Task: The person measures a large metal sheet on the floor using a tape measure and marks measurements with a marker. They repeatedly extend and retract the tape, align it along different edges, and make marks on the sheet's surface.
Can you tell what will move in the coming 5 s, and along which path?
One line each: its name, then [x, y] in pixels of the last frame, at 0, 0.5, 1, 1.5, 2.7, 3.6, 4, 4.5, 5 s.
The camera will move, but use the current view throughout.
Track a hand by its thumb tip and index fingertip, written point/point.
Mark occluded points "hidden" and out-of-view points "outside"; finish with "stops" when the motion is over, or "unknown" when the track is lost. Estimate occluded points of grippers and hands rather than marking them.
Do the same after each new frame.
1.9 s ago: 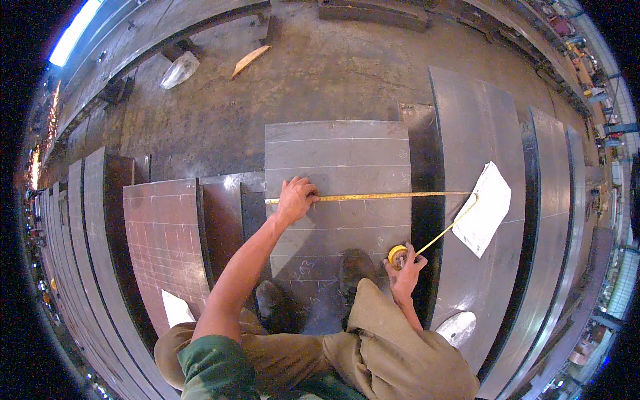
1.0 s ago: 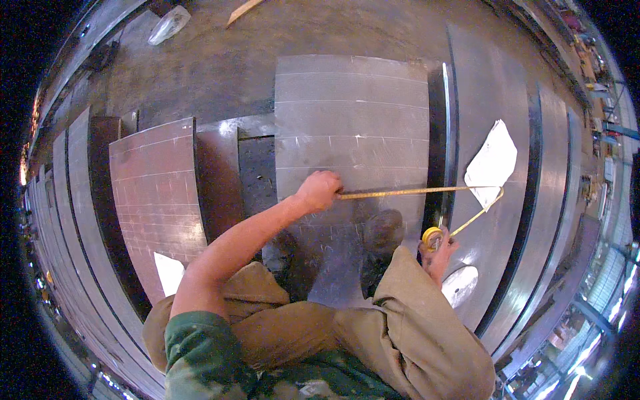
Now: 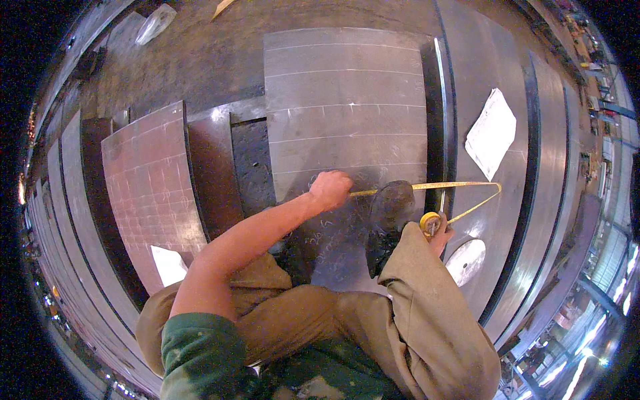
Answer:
yellow tape measure: [431, 224] [432, 227] [436, 228] [428, 226] [422, 221] [422, 219] [421, 220] [424, 221] [422, 190]
left hand: [342, 193]/[341, 191] [350, 193]/[348, 189] [359, 191]/[359, 185] [326, 190]/[327, 187] [332, 190]/[330, 186] [330, 189]/[330, 184] [328, 187]/[328, 183] [329, 184]/[330, 183] [297, 103]/[297, 100]
right hand: [432, 219]/[444, 216] [420, 230]/[443, 216] [421, 231]/[447, 218] [423, 230]/[440, 217] [417, 224]/[433, 213] [412, 224]/[433, 210] [410, 224]/[431, 210] [412, 225]/[433, 212] [414, 195]/[434, 177]

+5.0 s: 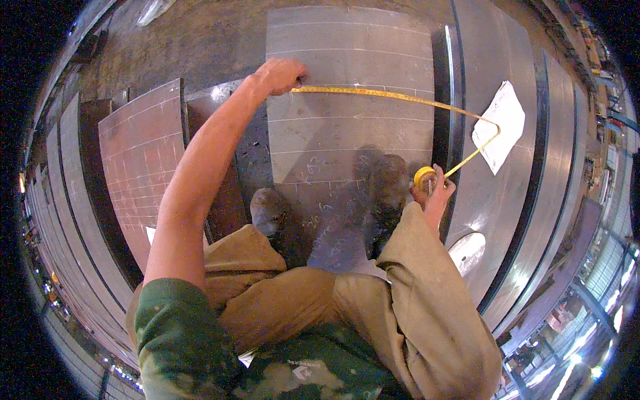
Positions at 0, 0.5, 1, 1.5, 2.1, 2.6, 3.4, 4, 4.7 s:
yellow tape measure: [426, 179] [431, 167] [430, 164] [429, 164] [429, 165] [429, 164] [427, 149] [419, 124] [400, 130]
left hand: [299, 82]/[299, 79] [323, 77]/[324, 74] [329, 80]/[330, 74] [333, 80]/[330, 73] [329, 78]/[328, 74] [332, 79]/[330, 73] [309, 60]/[311, 55] [307, 28]/[306, 25] [314, 24]/[313, 18]
right hand: [416, 183]/[439, 166] [420, 173]/[443, 155] [416, 170]/[442, 152] [415, 169]/[440, 152] [414, 170]/[440, 153] [416, 171]/[439, 153] [414, 160]/[437, 139] [405, 137]/[431, 118] [452, 111]/[459, 107]

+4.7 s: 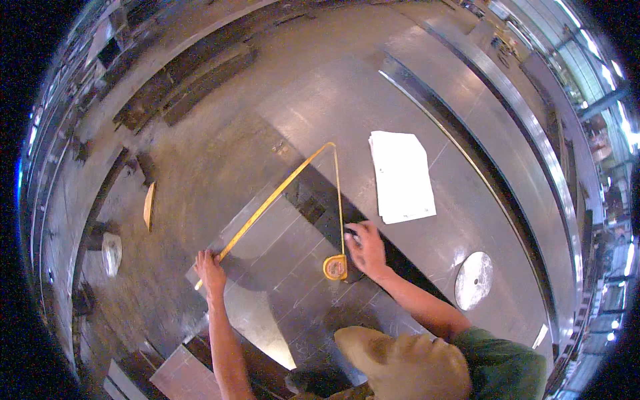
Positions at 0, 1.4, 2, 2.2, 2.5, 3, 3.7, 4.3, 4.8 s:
dark marker pen: [352, 235] hidden hidden hidden hidden hidden [342, 186] hidden hidden
left hand: [215, 256]/[211, 252] [160, 312]/[157, 306] [202, 286]/[196, 283] stops
right hand: [346, 236]/[348, 225] [291, 186]/[290, 185] [299, 178]/[296, 175] [299, 180]/[297, 176] [302, 181]/[299, 177] [292, 188]/[290, 182] [335, 186]/[340, 180] [416, 196]/[439, 191] [419, 187]/[432, 179]

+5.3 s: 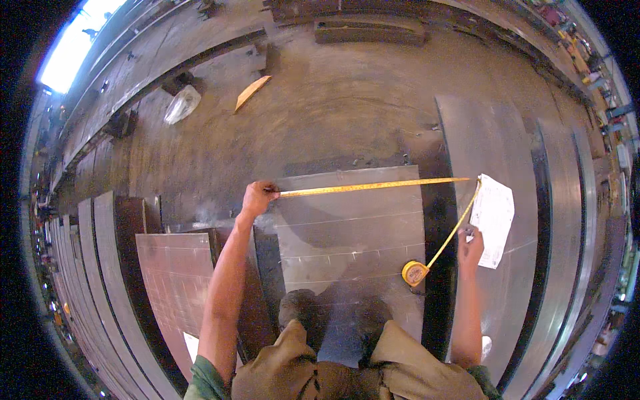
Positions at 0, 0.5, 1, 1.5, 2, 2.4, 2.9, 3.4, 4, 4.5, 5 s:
yellow tape measure: [414, 272] [413, 274] [405, 271] [400, 270] [397, 269] [397, 269] [400, 271] [413, 272] [411, 269] [414, 272] [417, 272]
stack of white paper drawings: [492, 219] [486, 224] [486, 224] [484, 222] [482, 222] [483, 221] [504, 228] [356, 265] [349, 260] stops
dark marker pen: [468, 235] hidden hidden hidden hidden hidden [495, 278] [397, 295] [407, 283] hidden hidden
left hand: [274, 196]/[272, 191] [277, 196]/[274, 190] [269, 196]/[267, 191] [270, 195]/[269, 190] [267, 194]/[266, 190] [267, 194]/[265, 190] [262, 197]/[260, 192] [274, 194]/[271, 190] stops
right hand: [462, 231]/[468, 227] [428, 258]/[444, 248] [454, 259]/[450, 267] [487, 244]/[501, 253] [479, 246]/[500, 249] [479, 247]/[502, 250] [494, 258]/[505, 254] [380, 294]/[390, 277] [396, 282]/[406, 268] [364, 254]/[378, 225] [376, 246]/[389, 224]

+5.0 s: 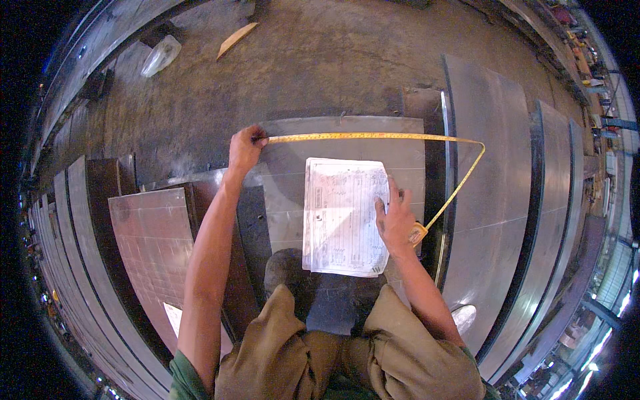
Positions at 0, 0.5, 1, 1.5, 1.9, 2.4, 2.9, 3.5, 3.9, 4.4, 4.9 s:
right hand: [375, 203]/[391, 180] [372, 204]/[380, 180] [365, 210]/[373, 185] [359, 215]/[381, 178] [359, 214]/[378, 180] [358, 214]/[370, 185] [359, 214]/[372, 185] [358, 213]/[374, 186] [386, 198]/[407, 187] [383, 194]/[396, 188] [382, 193]/[394, 189]

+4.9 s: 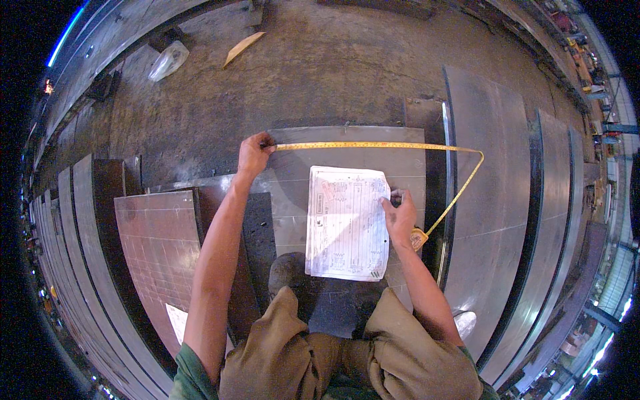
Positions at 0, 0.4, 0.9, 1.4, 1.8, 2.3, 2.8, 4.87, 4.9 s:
yellow tape measure: [418, 238] [424, 238] [446, 209] [426, 234] [411, 238] [412, 239] [414, 240] [411, 236] [410, 236]
stack of white paper drawings: [347, 223] [351, 222] [370, 238] [350, 246] stops
dark marker pen: [396, 194] [404, 199] [429, 219] [404, 223] [434, 213] [443, 231] [437, 246] hidden hidden
right hand: [384, 199]/[395, 196] [389, 200]/[394, 196] [413, 217]/[413, 218] [392, 225]/[403, 219] [426, 209]/[432, 206] [437, 224]/[440, 221] [432, 239]/[437, 235] [401, 236]/[426, 227] [401, 236]/[426, 227]

